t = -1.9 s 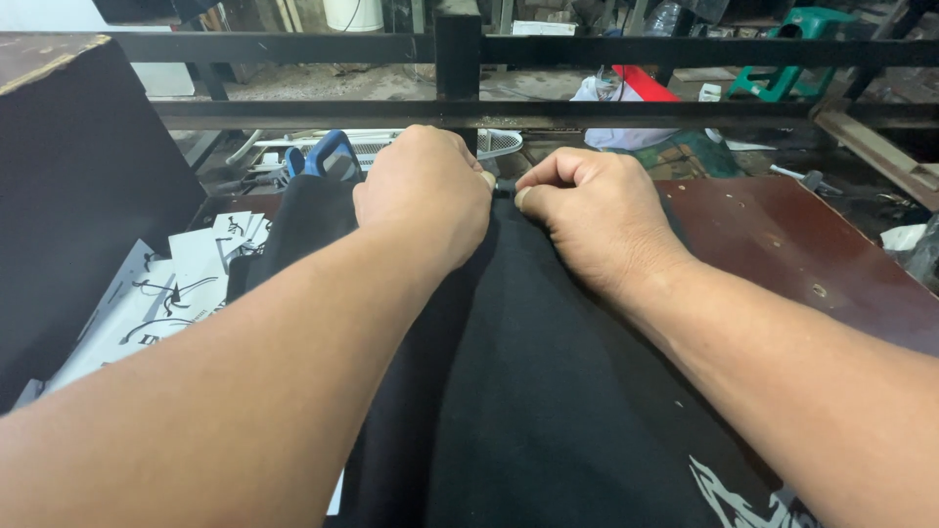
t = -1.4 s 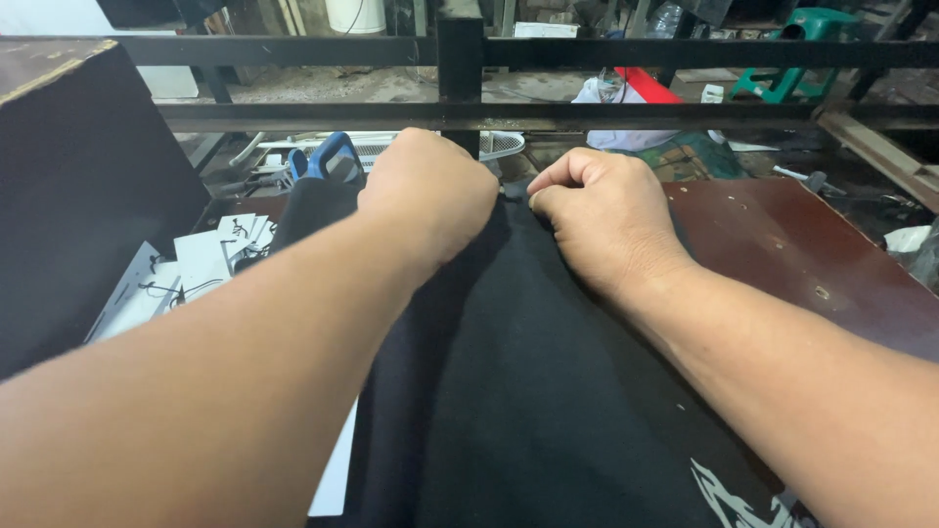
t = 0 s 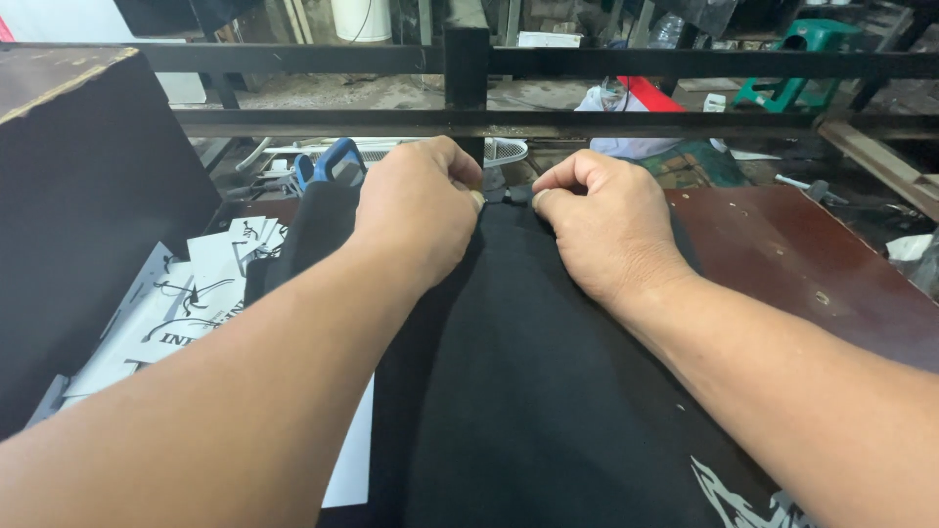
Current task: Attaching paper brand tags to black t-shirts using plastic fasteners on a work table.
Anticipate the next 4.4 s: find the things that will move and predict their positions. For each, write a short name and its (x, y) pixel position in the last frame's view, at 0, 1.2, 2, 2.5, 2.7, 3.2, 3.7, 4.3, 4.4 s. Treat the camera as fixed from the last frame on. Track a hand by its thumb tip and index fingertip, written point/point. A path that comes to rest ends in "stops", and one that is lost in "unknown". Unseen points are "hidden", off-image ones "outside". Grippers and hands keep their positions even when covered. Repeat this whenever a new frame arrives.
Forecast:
white paper brand tag with black fastener: (351, 447) (367, 469) (369, 468) (361, 470) (358, 470) (355, 471) (351, 468) stops
left hand: (454, 191)/(470, 174) (507, 170)/(489, 192) (481, 179)/(478, 201) (467, 194)/(471, 199) (467, 192)/(474, 201) (470, 187)/(483, 198) (473, 172)/(481, 186) (483, 175)/(491, 187) (483, 174)/(492, 190)
right hand: (551, 193)/(532, 192) (519, 195)/(505, 177) (534, 183)/(528, 189) (550, 191)/(539, 196) (549, 192)/(538, 197) (552, 196)/(543, 199) (552, 197)/(541, 199) (538, 201)/(525, 198) (534, 204)/(519, 202)

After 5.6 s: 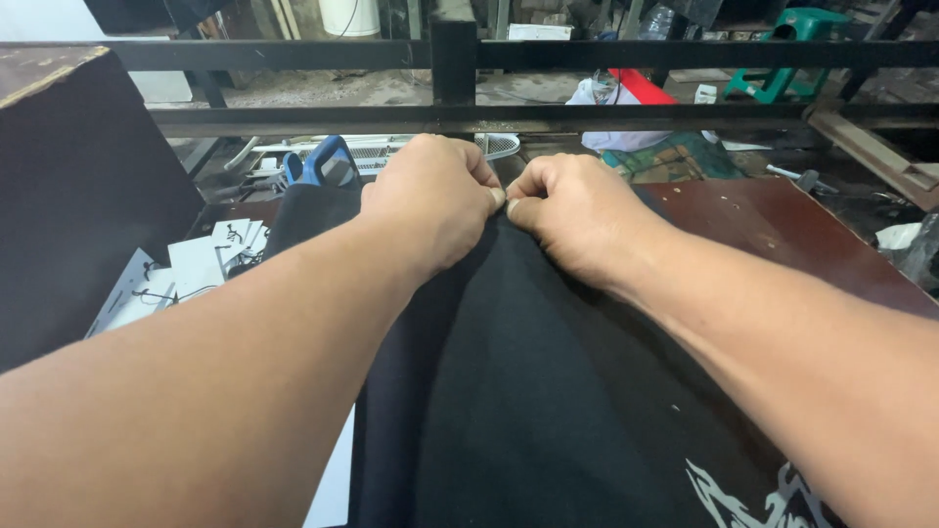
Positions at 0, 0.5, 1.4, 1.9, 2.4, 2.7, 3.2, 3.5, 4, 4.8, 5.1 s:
white paper brand tag with black fastener: (335, 472) (336, 477) (336, 479) (338, 473) (333, 458) (326, 446) (328, 446) (330, 448) (323, 441) (333, 455) (330, 437)
left hand: (488, 179)/(496, 196) (481, 180)/(490, 197) (483, 176)/(487, 187) (425, 174)/(457, 173) (453, 188)/(464, 193) (468, 190)/(463, 198) (472, 186)/(477, 197) (477, 178)/(481, 193) (472, 185)/(479, 196) (491, 169)/(495, 175) (488, 183)/(501, 190)
right hand: (512, 208)/(510, 216) (537, 188)/(524, 198) (503, 197)/(501, 193) (506, 190)/(499, 196) (559, 164)/(536, 179) (572, 158)/(544, 180) (557, 183)/(540, 181) (528, 203)/(517, 198) (543, 202)/(525, 193) (538, 190)/(526, 198) (566, 181)/(558, 192)

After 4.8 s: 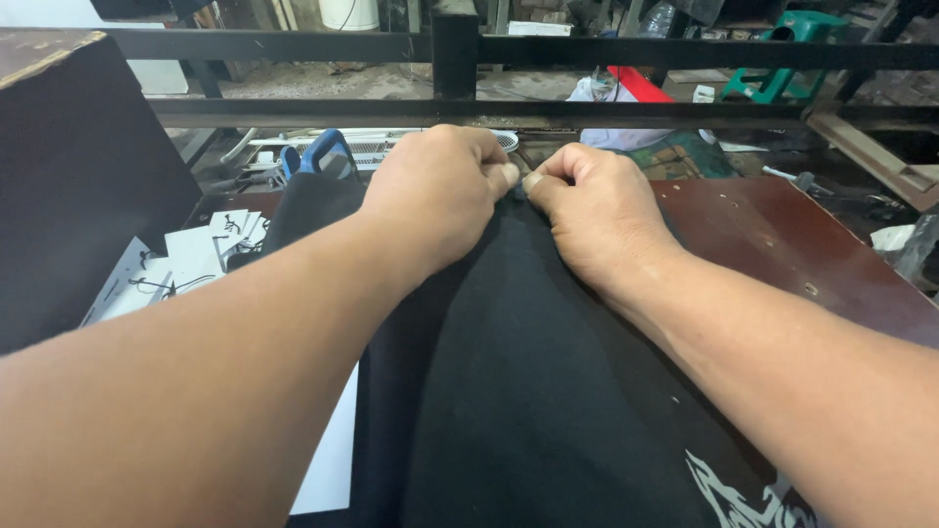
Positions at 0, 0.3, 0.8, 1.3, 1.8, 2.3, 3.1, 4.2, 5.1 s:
white paper brand tag with black fastener: (330, 447) (328, 429) (346, 386) (365, 339) (356, 338) (359, 315) (376, 318) (385, 299) (389, 245)
left hand: (491, 162)/(495, 169) (488, 176)/(501, 184) (493, 172)/(502, 184) (499, 176)/(505, 186) (505, 192)/(500, 214) (491, 177)/(492, 177) (486, 175)/(497, 183) (500, 183)/(500, 196) (497, 190)/(487, 192)
right hand: (538, 184)/(526, 193) (565, 177)/(558, 187) (607, 179)/(598, 192) (666, 215)/(650, 235) (654, 333)/(660, 362) (675, 272)/(655, 284) (571, 223)/(556, 215) (580, 162)/(568, 197) (585, 163)/(567, 195)

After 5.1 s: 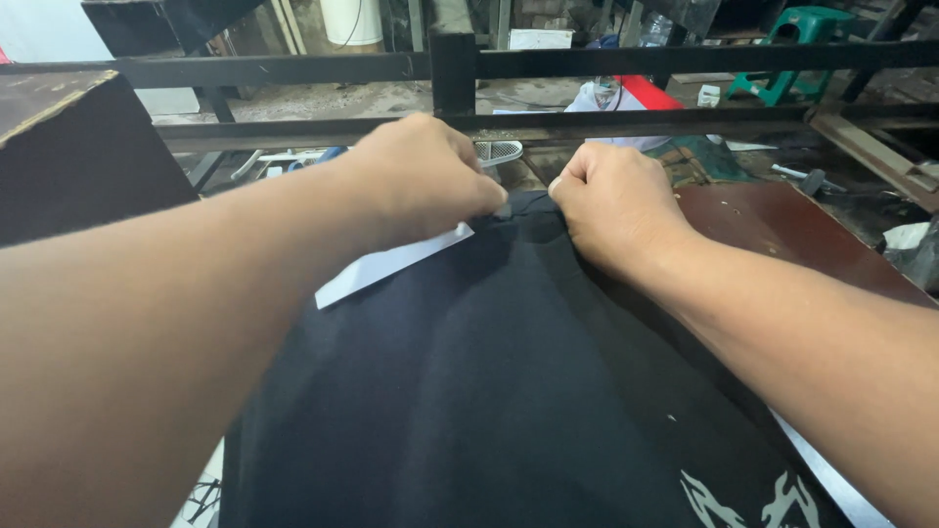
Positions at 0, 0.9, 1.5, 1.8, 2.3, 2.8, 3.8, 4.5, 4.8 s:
black t-shirt with white star logo: (506, 389) (506, 389) (506, 389) (506, 389) (506, 389) (506, 389) (506, 389) (506, 389) (532, 409)
white paper brand tag with black fastener: (389, 265) (355, 227) (334, 202) (351, 202) (397, 209) (439, 215) (463, 295) stops
left hand: (492, 209)/(484, 210) (472, 187)/(492, 187) (494, 189)/(494, 211) (484, 211)/(502, 218) (494, 186)/(514, 188) (383, 211)/(425, 209) (566, 285)/(525, 243) (697, 519)/(592, 431) outside/(592, 435)
right hand: (582, 176)/(565, 208) (592, 187)/(578, 213) (597, 194)/(588, 214) (564, 237)/(532, 242) (560, 299)/(523, 276) (566, 325)/(525, 282) (590, 303)/(553, 247) (698, 365)/(687, 312) (721, 397)/(723, 413)

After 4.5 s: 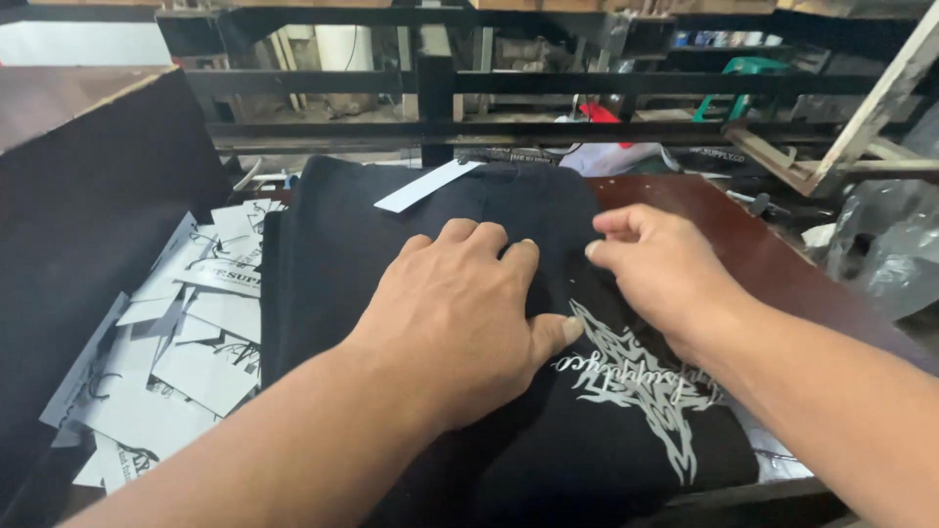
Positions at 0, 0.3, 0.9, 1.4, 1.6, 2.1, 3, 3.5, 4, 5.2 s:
black t-shirt with white star logo: (491, 323) (488, 321) (497, 316) (501, 309) (495, 310) (502, 319) (471, 306) (507, 308) (508, 293) (667, 259)
white paper brand tag with black fastener: (425, 186) (425, 186) (425, 186) (425, 186) (425, 186) (425, 186) (425, 186) (423, 187) (425, 185) (590, 171)
left hand: (575, 321)/(517, 289) (585, 330)/(518, 293) (616, 347)/(533, 308) (637, 442)/(561, 300) (634, 405)/(550, 317) (613, 369)/(559, 318) (538, 310)/(526, 347) (638, 483)/(626, 310) (628, 407)/(574, 344) (792, 312)/(731, 280)
right hand: (590, 251)/(589, 227) (608, 275)/(612, 291) (648, 282)/(671, 302) (642, 249)/(620, 267) (663, 321)/(665, 280) (675, 342)/(749, 350) (661, 186)/(618, 254) (600, 186)/(579, 201) (576, 204)/(562, 178) (725, 192)/(703, 151)

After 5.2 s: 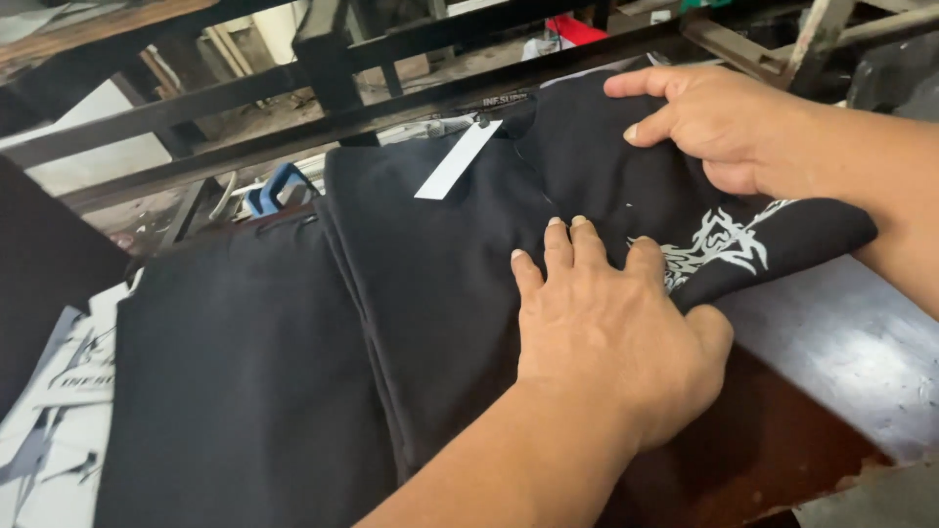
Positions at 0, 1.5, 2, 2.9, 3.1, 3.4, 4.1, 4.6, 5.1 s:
black t-shirt with white star logo: (565, 249) (654, 235) (609, 214) stops
white paper brand tag with black fastener: (458, 160) (577, 166) (527, 188) stops
white paper brand tag printed INF.SUPPLY.CO: (81, 384) (81, 384) (81, 384) (81, 384) (81, 384) (81, 384) (83, 384) (11, 347) outside
left hand: (697, 310)/(643, 261) (844, 291)/(742, 233) (316, 239)/(284, 213) (249, 276)/(237, 240) (246, 277)/(235, 241) (161, 297)/(136, 263) (66, 369)/(46, 392) outside/(5, 361) outside/(30, 284)
right hand: (633, 143)/(603, 91) (682, 159)/(678, 109) (503, 163)/(514, 120) (302, 240)/(321, 205) (301, 240)/(319, 206) (303, 242)/(318, 209) (305, 242)/(318, 211) (301, 241)/(317, 210) (268, 255)/(256, 217)

